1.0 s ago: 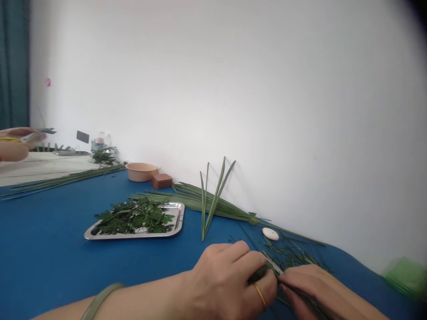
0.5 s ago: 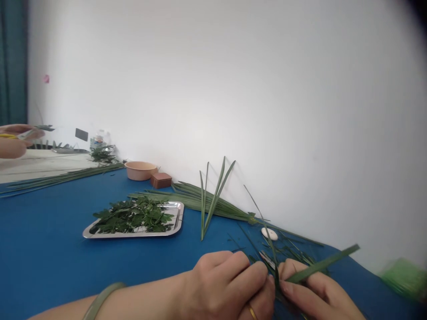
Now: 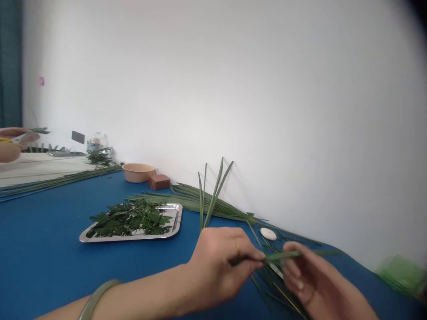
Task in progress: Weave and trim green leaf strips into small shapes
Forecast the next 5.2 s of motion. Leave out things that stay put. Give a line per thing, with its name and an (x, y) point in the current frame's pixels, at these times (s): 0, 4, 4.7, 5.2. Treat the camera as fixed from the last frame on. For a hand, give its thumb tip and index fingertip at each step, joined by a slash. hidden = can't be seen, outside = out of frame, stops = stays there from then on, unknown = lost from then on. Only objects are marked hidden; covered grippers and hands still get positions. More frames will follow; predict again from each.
woven green leaf strip piece: (266, 260) (254, 246) (264, 262) (268, 266)
left hand: (259, 260)/(262, 258) (258, 247)/(254, 248) (263, 259)/(258, 260) (269, 262)/(260, 262)

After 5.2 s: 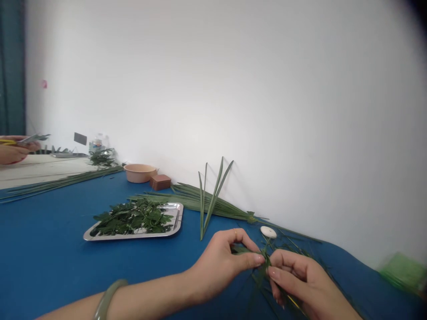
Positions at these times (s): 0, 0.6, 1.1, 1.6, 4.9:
woven green leaf strip piece: (265, 260) (257, 269) (268, 265) (264, 258) (260, 256)
left hand: (265, 256)/(257, 256) (253, 278)/(259, 249) (271, 271)/(261, 259) (264, 259)/(253, 246) (262, 267)/(270, 253)
right hand: (268, 265)/(274, 283) (270, 272)/(267, 286) (279, 264)/(276, 279) (282, 261)/(273, 272) (280, 263)/(268, 273)

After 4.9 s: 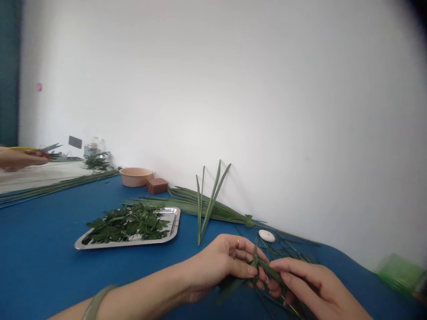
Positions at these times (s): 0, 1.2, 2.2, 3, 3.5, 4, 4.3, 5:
woven green leaf strip piece: (258, 264) (258, 260) (256, 265) (254, 267) (260, 283) (261, 286) (261, 282) (254, 254)
left hand: (259, 277)/(268, 261) (266, 267)/(262, 263) (258, 282)/(261, 244) (258, 280)/(253, 259) (259, 285)/(259, 278) (259, 282)/(258, 277) (259, 284)/(256, 277) (258, 266)/(258, 254)
right hand: (278, 272)/(266, 282) (268, 276)/(266, 291) (260, 284)/(259, 275) (267, 275)/(260, 276) (262, 292)/(263, 310) (264, 288)/(265, 304) (263, 285)/(262, 300) (283, 276)/(267, 257)

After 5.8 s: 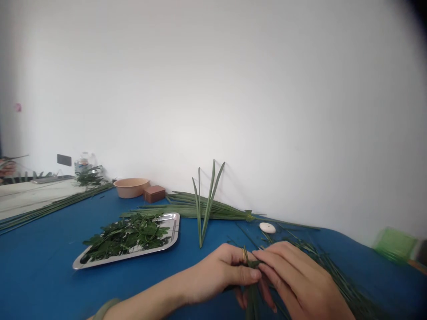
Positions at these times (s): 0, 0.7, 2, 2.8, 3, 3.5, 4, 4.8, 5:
woven green leaf strip piece: (252, 266) (249, 255) (246, 251) (252, 260) (254, 265) (255, 267) (257, 269) (234, 248) (216, 233)
left hand: (263, 274)/(271, 292) (256, 256)/(247, 255) (252, 251)/(248, 251) (258, 264)/(248, 261) (261, 272)/(250, 264) (265, 281)/(255, 274) (264, 278)/(259, 275) (244, 239)/(236, 239) (224, 223)/(219, 228)
right hand: (274, 266)/(257, 260) (274, 262)/(270, 244) (268, 249)/(258, 249) (263, 262)/(260, 264) (264, 268)/(261, 276) (270, 278)/(267, 281) (267, 270)/(265, 285) (278, 244)/(271, 237) (296, 234)/(292, 233)

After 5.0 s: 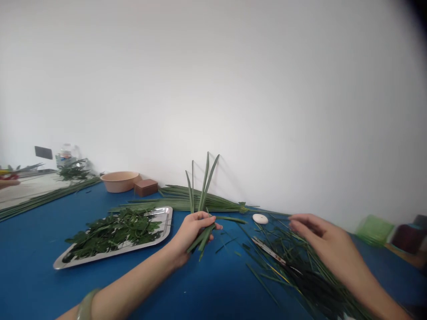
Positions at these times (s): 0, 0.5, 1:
woven green leaf strip piece: (209, 228) (218, 250) (219, 250)
left hand: (218, 218)/(213, 223) (227, 245)/(223, 243) (229, 247)/(226, 245)
right hand: (290, 226)/(286, 225) (280, 262)/(276, 269) (285, 264)/(281, 272)

